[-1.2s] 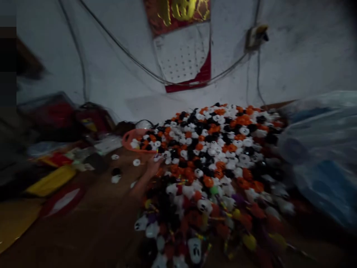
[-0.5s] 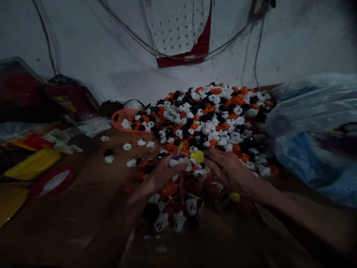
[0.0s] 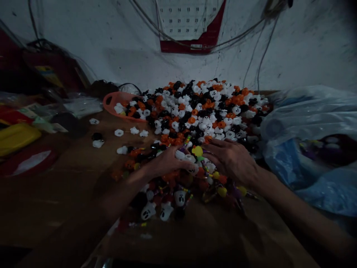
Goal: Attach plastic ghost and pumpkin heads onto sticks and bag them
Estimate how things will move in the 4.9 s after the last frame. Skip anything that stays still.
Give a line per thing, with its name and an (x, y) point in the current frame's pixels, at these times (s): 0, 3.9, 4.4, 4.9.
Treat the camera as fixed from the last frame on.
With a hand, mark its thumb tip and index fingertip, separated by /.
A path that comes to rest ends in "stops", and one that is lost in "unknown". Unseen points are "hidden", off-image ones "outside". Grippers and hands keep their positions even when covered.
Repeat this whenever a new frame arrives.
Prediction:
stick with purple top: hidden (191, 145) (179, 160) (207, 153)
right hand: (205, 154)/(206, 155) (195, 156)/(193, 147) (193, 167)/(184, 158) (210, 157)/(208, 152)

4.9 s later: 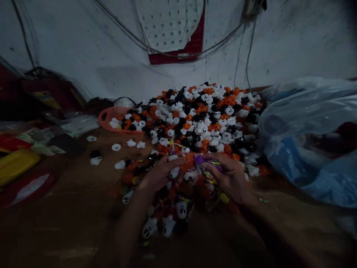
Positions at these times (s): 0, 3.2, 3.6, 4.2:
stick with yellow top: hidden hidden (272, 171) (196, 183)
white ghost head: hidden hidden (183, 165) (177, 183)

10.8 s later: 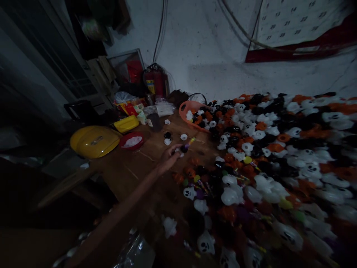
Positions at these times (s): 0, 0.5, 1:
left hand: (181, 153)/(185, 148) (201, 164)/(201, 158) (213, 157)/(218, 166)

